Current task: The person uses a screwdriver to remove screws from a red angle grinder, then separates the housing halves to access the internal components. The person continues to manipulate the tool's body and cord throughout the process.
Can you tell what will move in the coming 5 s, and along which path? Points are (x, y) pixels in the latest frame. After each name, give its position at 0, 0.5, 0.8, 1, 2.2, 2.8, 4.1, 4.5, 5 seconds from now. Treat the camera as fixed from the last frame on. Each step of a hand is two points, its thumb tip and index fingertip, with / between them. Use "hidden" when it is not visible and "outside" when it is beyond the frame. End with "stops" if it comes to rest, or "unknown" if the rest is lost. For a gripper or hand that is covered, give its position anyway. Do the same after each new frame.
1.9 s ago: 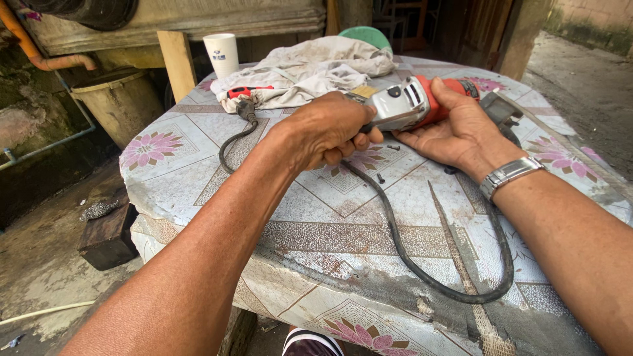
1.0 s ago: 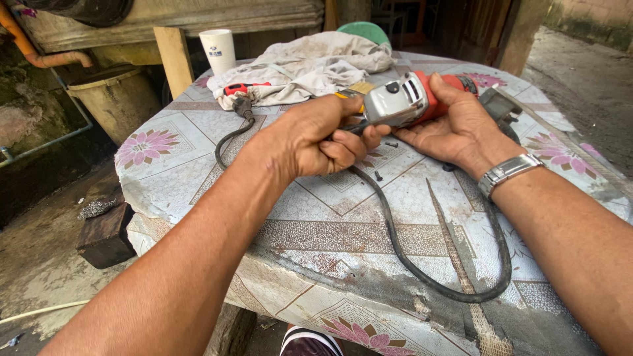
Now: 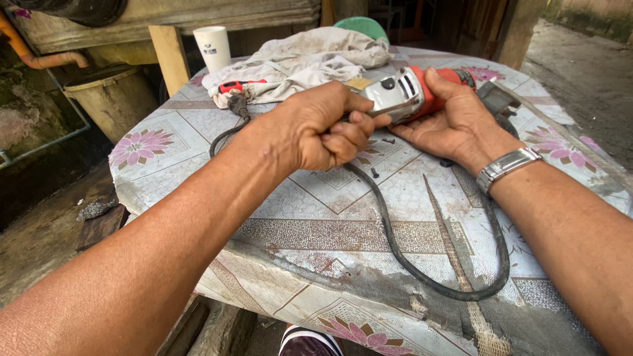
black-handled screwdriver: (370, 115) (385, 107) (368, 119) (369, 119) (393, 116) (389, 126) (376, 120) (382, 120) (388, 119)
left hand: (370, 103)/(381, 118) (353, 119)/(376, 103) (368, 103)/(377, 119) (373, 110)/(380, 123) (383, 119)/(383, 108) (384, 115)/(385, 129) (383, 111)/(383, 122) (381, 115)/(371, 117) (385, 112)/(385, 125)

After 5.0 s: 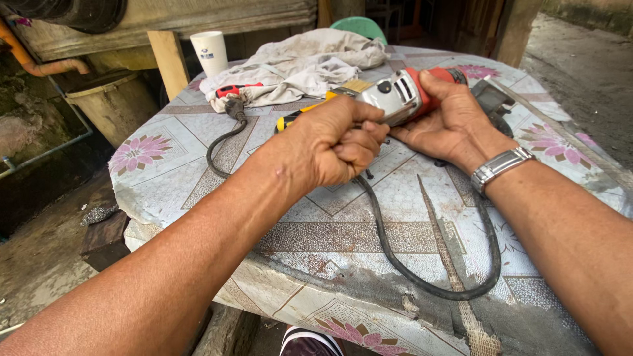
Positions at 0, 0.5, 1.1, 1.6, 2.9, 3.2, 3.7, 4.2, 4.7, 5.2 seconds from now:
red angle grinder with silver head: (408, 93) (411, 91) (410, 91) (410, 92) (407, 92) (410, 90) (408, 92) (412, 93) (411, 78) (426, 76)
black-handled screwdriver: (381, 122) (383, 121) hidden hidden (383, 129) (373, 130) (354, 130) (359, 150) (358, 145) (379, 90)
left hand: (377, 115)/(378, 127) (378, 116)/(371, 124) (381, 122)/(368, 123) (373, 124)/(371, 136) (376, 127)/(378, 146) (377, 127)/(364, 128) (375, 143)/(357, 156) (366, 169)/(355, 168) (371, 156)/(368, 161) (392, 97)/(383, 92)
right hand: (423, 69)/(401, 79) (423, 69)/(402, 76) (423, 67)/(399, 78) (423, 71)/(401, 79) (423, 69)/(403, 79) (422, 67)/(402, 76) (422, 68)/(399, 77) (424, 71)/(400, 75) (428, 62)/(406, 78) (451, 40)/(402, 59)

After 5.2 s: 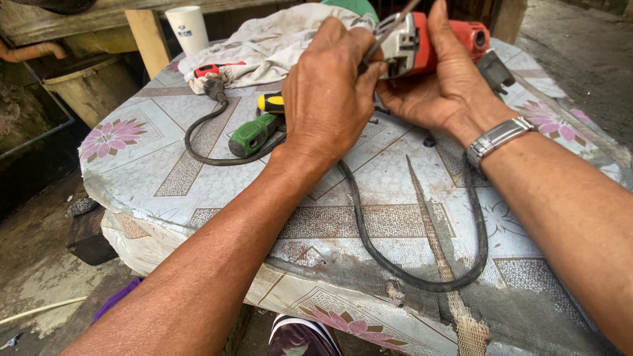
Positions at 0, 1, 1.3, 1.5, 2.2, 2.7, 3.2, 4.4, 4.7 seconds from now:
red angle grinder with silver head: (417, 44) (402, 55) (400, 57) (399, 57) (401, 66) stops
black-handled screwdriver: (366, 59) (385, 57) (387, 58) (387, 56) (381, 36) (368, 58) (337, 79) (351, 77) (352, 76)
left hand: (379, 67)/(370, 62) (376, 59)/(369, 55) (373, 63)/(368, 53) (375, 61)/(370, 53) (396, 45)/(385, 34) (388, 65)/(375, 61) (330, 74)/(309, 88) (346, 79)/(332, 93) (359, 88)/(336, 87)
right hand: (444, 2)/(392, 27) (410, 20)/(381, 40) (409, 20)/(380, 44) (407, 24)/(381, 47) (412, 30)/(385, 52) (414, 27)/(383, 50) (414, 32)/(382, 54) (418, 39)/(389, 61) (418, 35)/(389, 61)

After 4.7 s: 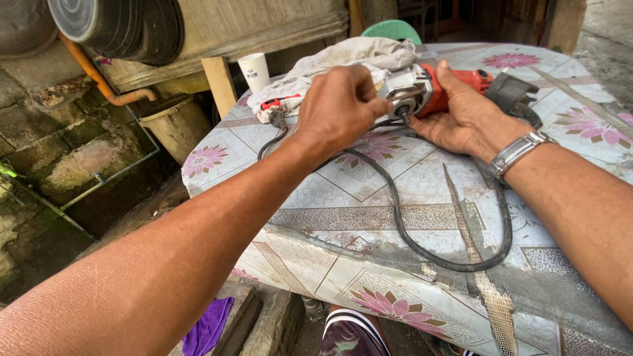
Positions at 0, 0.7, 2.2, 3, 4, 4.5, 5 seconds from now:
red angle grinder with silver head: (427, 88) (430, 92) (428, 94) (434, 65) (424, 63) (424, 71) (415, 76)
black-handled screwdriver: (384, 100) (383, 105) (375, 107) (375, 108) (361, 111) (369, 106) (362, 116)
left hand: (389, 109)/(371, 110) (388, 114)/(380, 115) (389, 105)/(394, 113) (388, 109)/(392, 115) (371, 115)/(370, 116) (361, 120)/(360, 122) (355, 136)/(359, 142)
right hand: (442, 61)/(418, 84) (444, 61)/(417, 84) (440, 66)/(413, 88) (435, 31)/(409, 57) (409, 45)/(403, 55) (414, 46)/(398, 58) (407, 49)/(399, 62)

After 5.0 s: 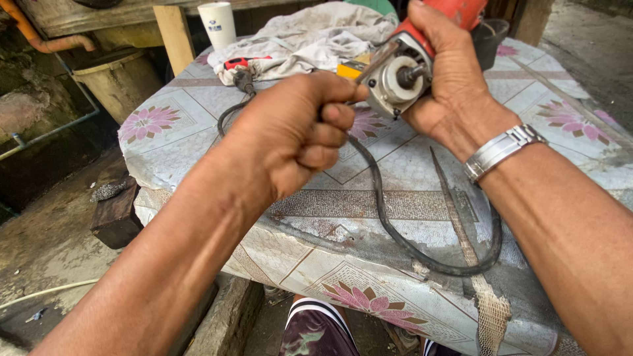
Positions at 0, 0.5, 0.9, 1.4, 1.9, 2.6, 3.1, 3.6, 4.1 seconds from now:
red angle grinder with silver head: (420, 42) (424, 47) (433, 44) (438, 45) (441, 57) (444, 61) (445, 62) (435, 54) (440, 58)
black-handled screwdriver: (358, 81) (359, 88) (380, 73) (366, 83) (371, 101) (390, 92) (395, 93) (422, 111) (416, 117)
left hand: (348, 105)/(351, 113) (355, 106)/(360, 118) (357, 93)/(359, 101) (361, 94)/(365, 89) (370, 92)/(395, 92) (389, 96)/(389, 99) (387, 105)/(371, 118) (427, 136)/(426, 132) (409, 128)/(401, 143)
right hand: (418, 4)/(403, 22) (419, 5)/(401, 20) (430, 1)/(418, 22) (438, 5)/(424, 28) (429, 30)/(420, 53) (428, 39)/(421, 60) (432, 35)/(427, 54) (456, 18)/(423, 33) (467, 20)/(412, 43)

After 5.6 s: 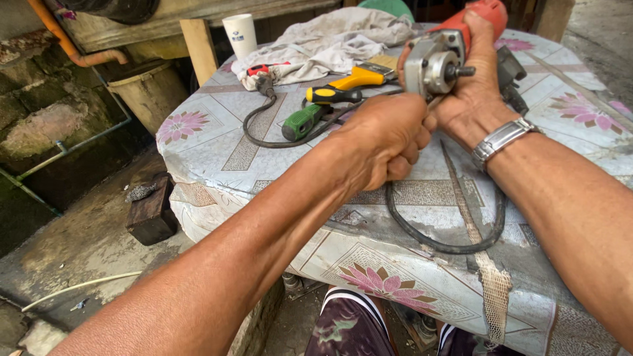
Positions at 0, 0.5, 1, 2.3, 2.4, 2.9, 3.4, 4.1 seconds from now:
red angle grinder with silver head: (451, 42) (448, 34) (435, 66) (440, 62) (440, 59) (438, 71) stops
black-handled screwdriver: (428, 108) (402, 136) (376, 87) (391, 91) (391, 87) (395, 93) (396, 90) (387, 94)
left hand: (420, 119)/(425, 127) (399, 126)/(411, 146) (365, 85)/(380, 103) (383, 98)/(394, 118) (381, 101)/(392, 117) (395, 99)/(397, 109) (396, 90)/(388, 107) (385, 88)/(381, 104)
right hand: (476, 6)/(430, 34) outside/(422, 29) (464, 8)/(416, 44) (448, 14)/(415, 48) (447, 17)/(411, 49) (434, 37)/(406, 65) (432, 37)/(412, 60) (433, 38)/(412, 60)

